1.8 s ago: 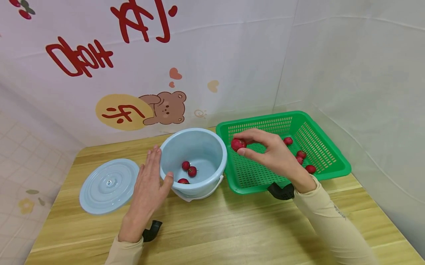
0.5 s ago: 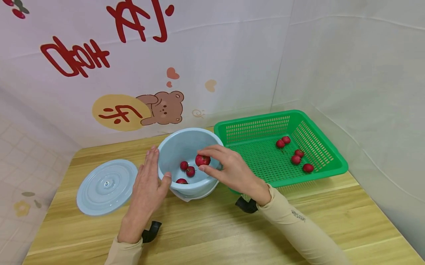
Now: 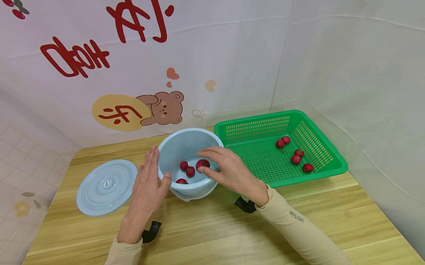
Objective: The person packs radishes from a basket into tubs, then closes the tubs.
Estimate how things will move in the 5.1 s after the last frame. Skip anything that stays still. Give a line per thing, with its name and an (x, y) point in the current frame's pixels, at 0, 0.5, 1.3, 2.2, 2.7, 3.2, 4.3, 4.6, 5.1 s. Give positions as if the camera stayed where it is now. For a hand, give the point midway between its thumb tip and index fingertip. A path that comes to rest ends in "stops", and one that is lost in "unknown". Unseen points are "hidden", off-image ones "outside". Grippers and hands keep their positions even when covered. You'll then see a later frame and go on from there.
red radish: (203, 166) (192, 180) stops
right hand: (199, 165) (207, 165) (249, 146) (272, 127) (276, 129) (278, 133) (281, 136) (282, 140) (284, 143)

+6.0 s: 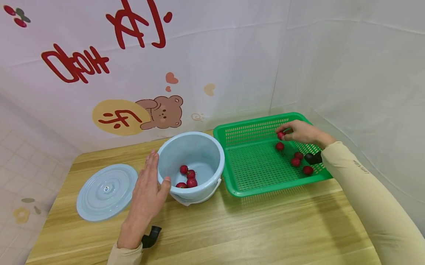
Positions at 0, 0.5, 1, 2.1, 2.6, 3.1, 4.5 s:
red radish: (281, 135) (274, 132) (271, 133) (239, 147) (213, 160) (200, 168) (206, 174)
right hand: (280, 136) (275, 131) (271, 132) (238, 149) (212, 163) (198, 171) (226, 163)

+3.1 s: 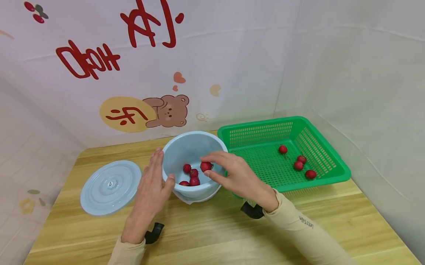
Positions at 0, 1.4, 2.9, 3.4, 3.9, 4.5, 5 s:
right hand: (204, 169) (232, 162) (284, 131) (284, 136) (284, 142) (281, 148) (281, 151)

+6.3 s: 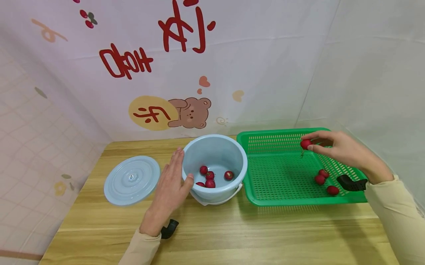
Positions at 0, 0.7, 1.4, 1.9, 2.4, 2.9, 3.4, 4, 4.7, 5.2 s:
red radish with a thin root: (306, 144) (298, 147) (276, 155) (249, 161) (229, 167) hidden hidden hidden hidden hidden
right hand: (308, 145) (302, 149) (279, 160) (251, 166) (229, 171) (223, 176) (242, 178) (300, 169) (319, 169) (322, 174)

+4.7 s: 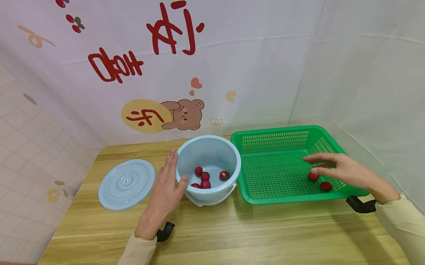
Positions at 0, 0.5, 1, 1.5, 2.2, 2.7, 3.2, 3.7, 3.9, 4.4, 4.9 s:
red radish: (313, 176) (313, 176) (313, 176) (303, 178) (303, 180) (301, 182) (301, 180) (303, 174) (303, 174) (304, 172) (296, 169)
right hand: (311, 166) (314, 171) (312, 176) (311, 174) (301, 181) (301, 184) (302, 180) (305, 175) (305, 174) (306, 173) (300, 170)

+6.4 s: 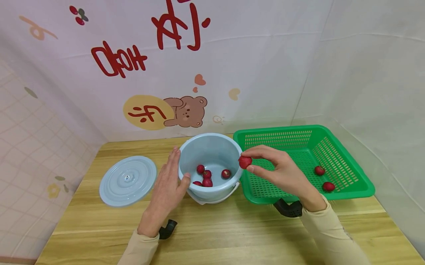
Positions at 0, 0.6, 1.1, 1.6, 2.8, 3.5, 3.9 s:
red radish: (245, 161) (225, 169) (223, 182) hidden hidden hidden hidden
right hand: (247, 165) (226, 171) (225, 173) (239, 176) (306, 168) (322, 174) (318, 176)

